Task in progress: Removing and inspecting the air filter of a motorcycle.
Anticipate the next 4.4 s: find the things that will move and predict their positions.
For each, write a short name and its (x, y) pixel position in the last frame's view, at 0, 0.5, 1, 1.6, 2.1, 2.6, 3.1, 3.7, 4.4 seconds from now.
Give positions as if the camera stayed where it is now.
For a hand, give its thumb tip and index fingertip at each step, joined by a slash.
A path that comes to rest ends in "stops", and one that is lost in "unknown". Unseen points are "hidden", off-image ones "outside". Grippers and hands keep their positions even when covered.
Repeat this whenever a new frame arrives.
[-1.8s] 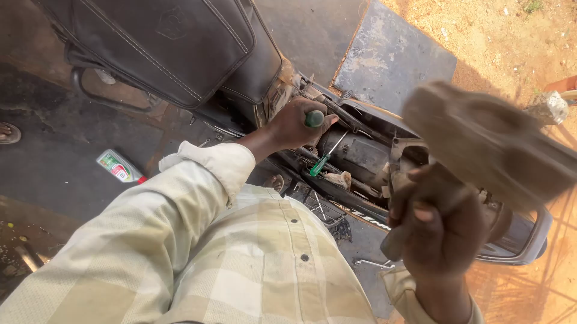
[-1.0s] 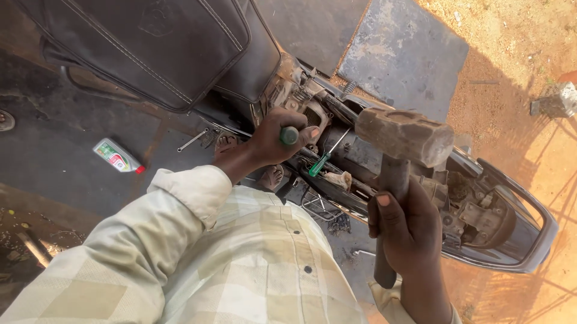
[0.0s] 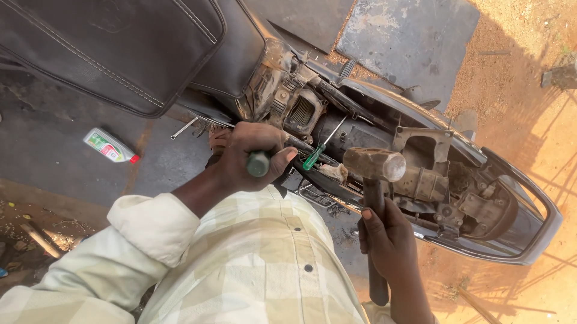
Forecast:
club hammer with dark handle: (374, 193) (369, 200) (391, 192) (540, 233) (421, 184) (361, 223) (346, 220) (367, 224) (374, 204)
long green-handled screwdriver: (258, 163) (289, 115) (297, 128) (298, 131) (272, 42) (270, 130) (312, 164) (270, 164) (304, 120)
left hand: (294, 153)/(267, 162) (321, 115)/(292, 124) (323, 131)/(298, 134) (318, 133)/(298, 136) (313, 55)/(292, 78) (304, 123)/(277, 132) (337, 164)/(342, 150) (297, 173)/(301, 163) (317, 131)/(318, 135)
right hand: (365, 209)/(360, 206) (360, 215)/(356, 213) (377, 219)/(376, 222) (425, 251)/(447, 210) (410, 209)/(397, 199) (358, 248)/(355, 238) (342, 243)/(337, 236) (363, 244)/(357, 244) (370, 226)/(367, 222)

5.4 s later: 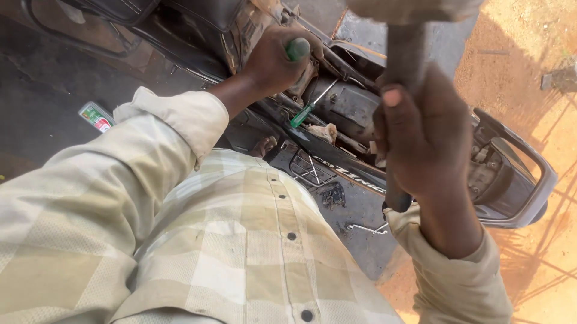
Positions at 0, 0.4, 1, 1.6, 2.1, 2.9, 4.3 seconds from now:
club hammer with dark handle: (407, 54) (393, 52) (525, 60) (341, 65) (392, 60) (368, 170) (357, 185)
long green-handled screwdriver: (297, 50) (288, 53) (295, 54) (282, 56) (289, 56) (248, 96) (307, 73)
left hand: (311, 51)/(317, 56) (303, 48)/(307, 58) (309, 48)/(317, 53) (298, 53)/(295, 63) (305, 52)/(313, 51) (290, 121)/(269, 124) (342, 110)/(321, 100)
right hand: (393, 89)/(387, 99) (380, 79)/(384, 98) (452, 84)/(426, 78) (337, 105)/(353, 107) (371, 97)/(374, 106) (365, 177)/(356, 186) (352, 190)/(345, 197)

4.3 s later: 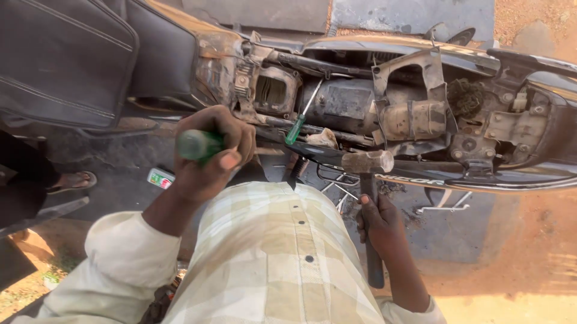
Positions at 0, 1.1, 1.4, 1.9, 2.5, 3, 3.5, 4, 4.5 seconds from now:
club hammer with dark handle: (369, 192) (354, 186) (355, 188) (362, 196) (350, 193) (353, 128) (269, 107) (247, 110) (348, 74)
long green-handled screwdriver: (203, 145) (205, 125) (239, 131) (244, 146) (230, 93) (233, 121) (241, 114) (249, 108) (256, 102)
left hand: (255, 162)/(236, 158) (231, 118)/(220, 127) (262, 125)/(246, 132) (267, 131)/(249, 141) (250, 77)/(243, 99) (262, 101)/(250, 117) (266, 79)/(255, 65) (258, 75)/(251, 76) (269, 79)/(266, 96)
right hand: (364, 199)/(361, 207) (353, 194)/(353, 204) (354, 197)/(355, 207) (363, 206)/(362, 214) (349, 206)/(350, 213) (347, 155)/(350, 157) (273, 138)/(296, 131) (263, 141)/(286, 125) (338, 94)/(341, 103)

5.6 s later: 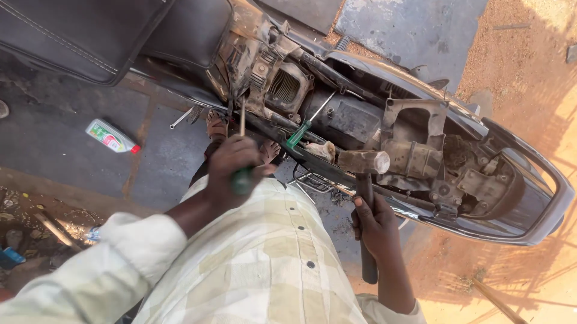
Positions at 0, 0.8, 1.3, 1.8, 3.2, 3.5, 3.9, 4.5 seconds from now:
club hammer with dark handle: (365, 191) (368, 143) (341, 113) stops
long green-handled screwdriver: (242, 153) (227, 193) (357, 182) (307, 214) (280, 158) (257, 143) (268, 155) (265, 182)
dusty air filter cover: (286, 87) (286, 87) (286, 87) (305, 99) (315, 97) stops
left hand: (279, 175)/(255, 174) (260, 193)/(249, 199) (328, 135)/(342, 113) (284, 122)/(283, 105) (298, 114)/(299, 112) (299, 112)/(299, 110) (299, 111)/(301, 109) (298, 122)/(299, 106)
right hand: (357, 199)/(355, 203) (375, 159)/(382, 137) (350, 187)/(339, 184) (312, 259)/(313, 234) (264, 199)/(286, 173) (233, 174)/(251, 163) (247, 200)/(268, 169) (254, 220)/(266, 201)

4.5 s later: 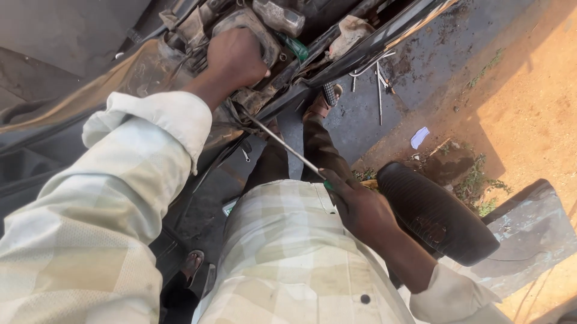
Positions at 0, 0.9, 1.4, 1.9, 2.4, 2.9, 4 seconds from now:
long green-handled screwdriver: (302, 159) (247, 153) (270, 162) (261, 140) (290, 155) (295, 106) (284, 153)
dusty air filter cover: (245, 38) (242, 41) (240, 37) (248, 31) (258, 32) (253, 35) (246, 32)
left hand: (268, 73)/(251, 63) (244, 69)/(243, 70) (259, 79)/(240, 69) (265, 76)/(246, 62) (262, 65)/(246, 59) (264, 76)/(250, 62) (259, 69)/(245, 60)
right hand: (331, 194)/(322, 168) (240, 201)/(249, 187) (286, 203)/(289, 171) (260, 199)/(270, 165) (310, 221)/(311, 173) (327, 139)/(326, 136) (304, 202)/(296, 164)

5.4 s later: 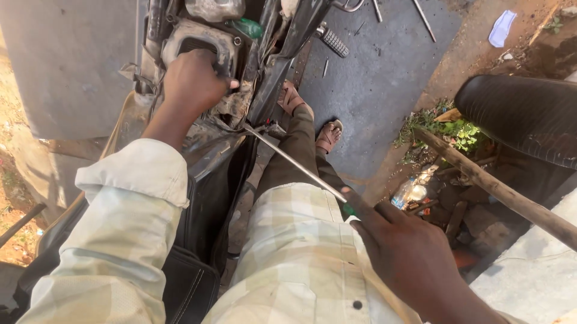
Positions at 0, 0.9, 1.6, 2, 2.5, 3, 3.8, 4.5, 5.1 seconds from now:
club hammer with dark handle: (215, 7) (215, 7) outside outside outside outside outside outside outside
long green-handled screwdriver: (320, 181) (336, 162) outside outside outside outside outside outside outside
dusty air filter cover: (202, 50) (193, 68) (208, 84) (210, 68) (214, 76) (152, 11) (112, 142) (168, 95) (244, 114)
left hand: (236, 82)/(211, 71) (229, 95)/(214, 77) (258, 90)/(205, 80) (239, 62)/(214, 63) (230, 39)/(219, 61) outside (179, 113)/(165, 116) (249, 99)/(244, 97) (313, 153)/(311, 150)
right hand: (356, 231)/(352, 193) (359, 209)/(383, 211) outside outside outside outside outside outside outside

